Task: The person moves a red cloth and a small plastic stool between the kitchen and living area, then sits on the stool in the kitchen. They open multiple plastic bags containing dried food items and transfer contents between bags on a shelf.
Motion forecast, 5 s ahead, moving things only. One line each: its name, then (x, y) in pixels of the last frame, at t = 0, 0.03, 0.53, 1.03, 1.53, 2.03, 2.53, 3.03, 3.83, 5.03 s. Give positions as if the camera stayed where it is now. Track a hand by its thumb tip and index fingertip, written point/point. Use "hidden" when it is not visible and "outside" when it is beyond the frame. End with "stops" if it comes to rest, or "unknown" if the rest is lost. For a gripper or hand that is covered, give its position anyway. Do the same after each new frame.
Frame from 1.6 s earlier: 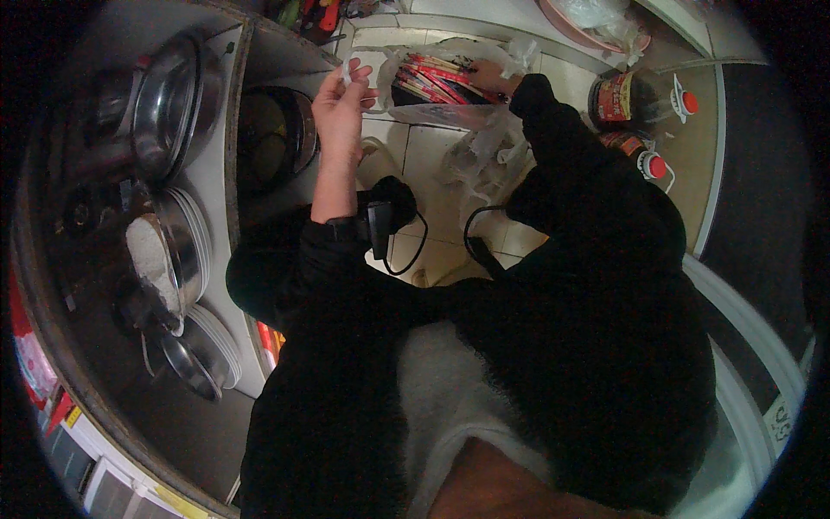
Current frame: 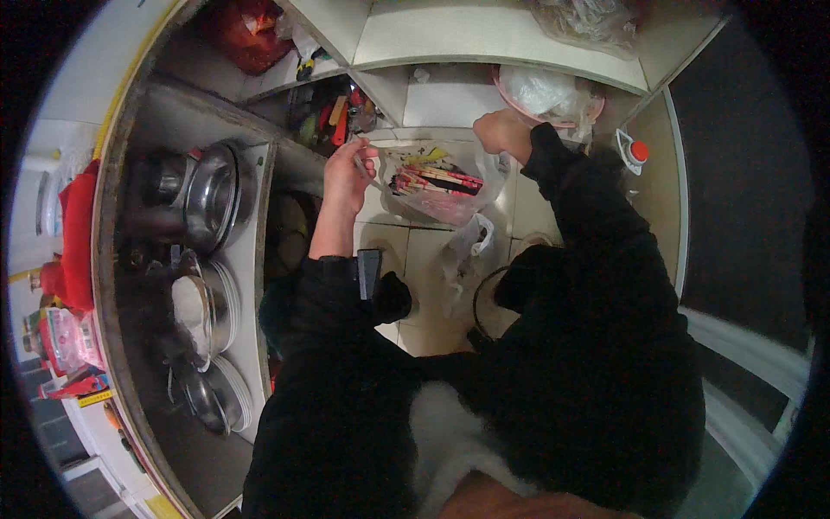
clear plastic bag of red sachets: (436, 182) (436, 181) (409, 182) (394, 177) (384, 171) (385, 179) (417, 181) stops
white plastic bag: hidden hidden outside outside outside (432, 8) (432, 20) (423, 19) (421, 23) (434, 23)
left hand: (358, 141)/(367, 142) (356, 139)/(365, 139) (363, 152)/(357, 157) (400, 130)/(389, 122) (387, 136)/(380, 129) (410, 98)/(403, 84) (406, 14)/(412, 1) (420, 25)/(417, 25) (400, 15)/(393, 19) (412, 32)/(404, 19)
right hand: (488, 146)/(490, 139) (489, 145)/(492, 140) (422, 113)/(425, 121) outside outside outside (464, 15)/(461, 4) (447, 30)/(452, 19) (446, 20)/(456, 10) (476, 8)/(475, 1)

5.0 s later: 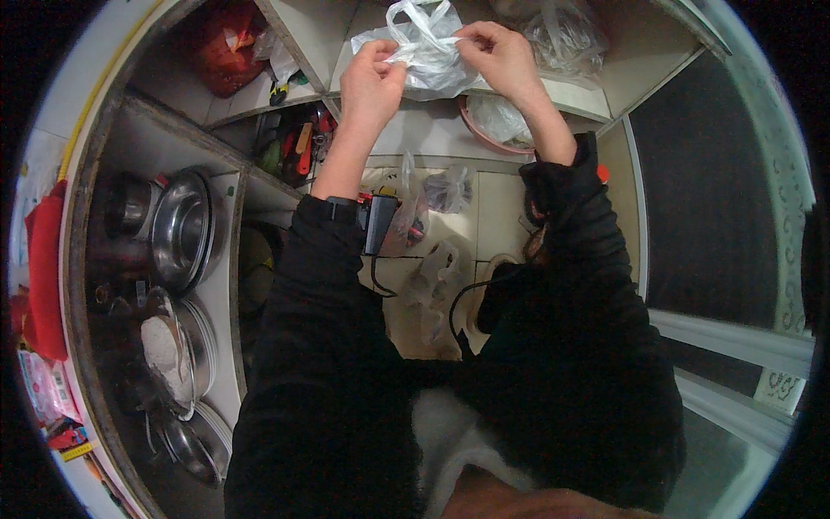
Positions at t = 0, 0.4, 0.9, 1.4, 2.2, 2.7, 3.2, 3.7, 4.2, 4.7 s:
white plastic bag: (425, 57) (428, 58) (421, 58) (421, 58) (441, 38) (443, 62) (449, 68) (445, 70) (433, 71) (433, 63)
clear pouch of yellow powder with green label: hidden hidden hidden hidden hidden hidden (452, 58) (452, 58) (432, 71) (439, 59)
left hand: (398, 63)/(391, 50) (403, 59)/(389, 54) (378, 47)/(382, 55) (343, 52)/(350, 47) (365, 40)/(370, 42) (356, 38)/(352, 37) (387, 55)/(380, 55) (335, 42)/(351, 35) (330, 44)/(349, 39) (334, 47)/(351, 45)
right hand: (463, 43)/(462, 35) (478, 44)/(465, 33) (462, 53)/(471, 45) (488, 35)/(498, 33) (406, 89)/(416, 85) (478, 93)/(505, 85) (461, 90)/(471, 87) (491, 97)/(499, 98) (462, 106)/(446, 77) (475, 60)/(470, 53)

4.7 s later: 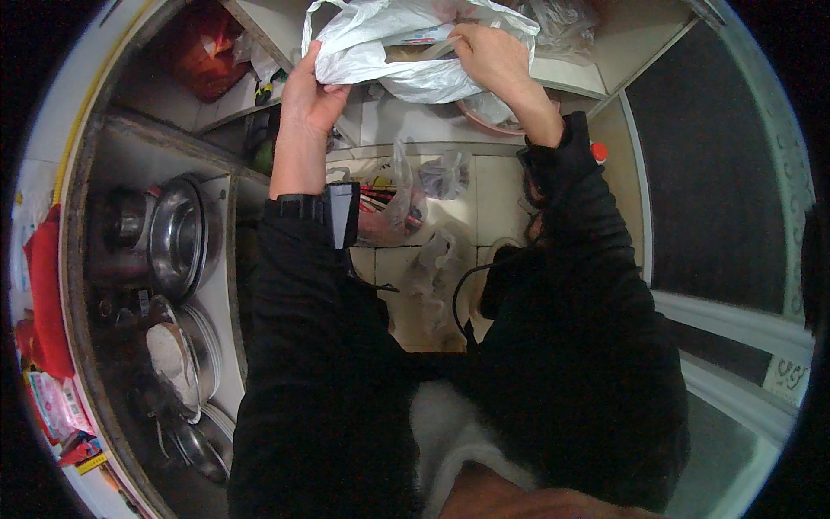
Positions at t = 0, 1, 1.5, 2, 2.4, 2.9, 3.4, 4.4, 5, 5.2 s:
white plastic bag: (415, 49) (442, 159) (453, 207) (433, 225) (422, 228) (419, 223) (416, 227) (447, 273) stops
clear pouch of yellow powder with green label: (421, 44) hidden hidden hidden hidden (416, 222) (424, 226) (429, 224) (425, 214) (425, 206)
left hand: (312, 42)/(329, 38) (327, 39)/(340, 35) (400, 198)/(397, 180) (405, 205)/(394, 185) (416, 214)/(407, 221) (395, 238)/(385, 223) (427, 283)/(425, 268) (413, 224)/(404, 208) (382, 195)/(391, 194) (373, 195)/(385, 189)
right hand: (459, 42)/(455, 36) (450, 12)/(462, 28) (446, 155)/(457, 156) (441, 203)/(448, 210) (422, 228)/(427, 230) (452, 219)/(448, 217) (442, 210)/(443, 211) (446, 190)/(448, 196) (469, 184)/(462, 183) (466, 240)/(463, 224)

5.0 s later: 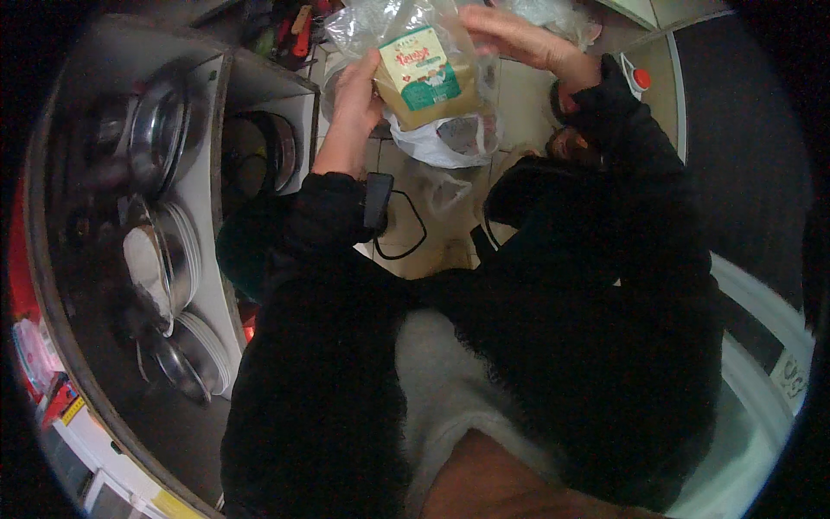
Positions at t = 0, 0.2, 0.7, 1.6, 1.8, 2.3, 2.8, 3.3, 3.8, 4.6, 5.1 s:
clear pouch of yellow powder with green label: (418, 67) (417, 55) (419, 24) (409, 11) (409, 9) (409, 11) (410, 12) (410, 13) (426, 6) (341, 23) (377, 33)
left hand: (371, 50)/(381, 53) (360, 42)/(374, 43) (394, 47)/(394, 37) (378, 34)/(380, 23) (378, 32)/(379, 23) (380, 33)/(381, 21) (379, 34)/(381, 23) (379, 32)/(384, 24) (378, 45)/(364, 40) (390, 68)/(407, 34) (378, 76)/(401, 40)
right hand: (462, 20)/(455, 25) (462, 73)/(459, 67) (475, 54)/(460, 40) (463, 47)/(457, 36) (463, 47)/(457, 35) (465, 47)/(455, 34) (461, 48)/(457, 38) (462, 47)/(457, 38) (466, 41)/(462, 36) (416, 91)/(411, 23) (465, 18)/outside

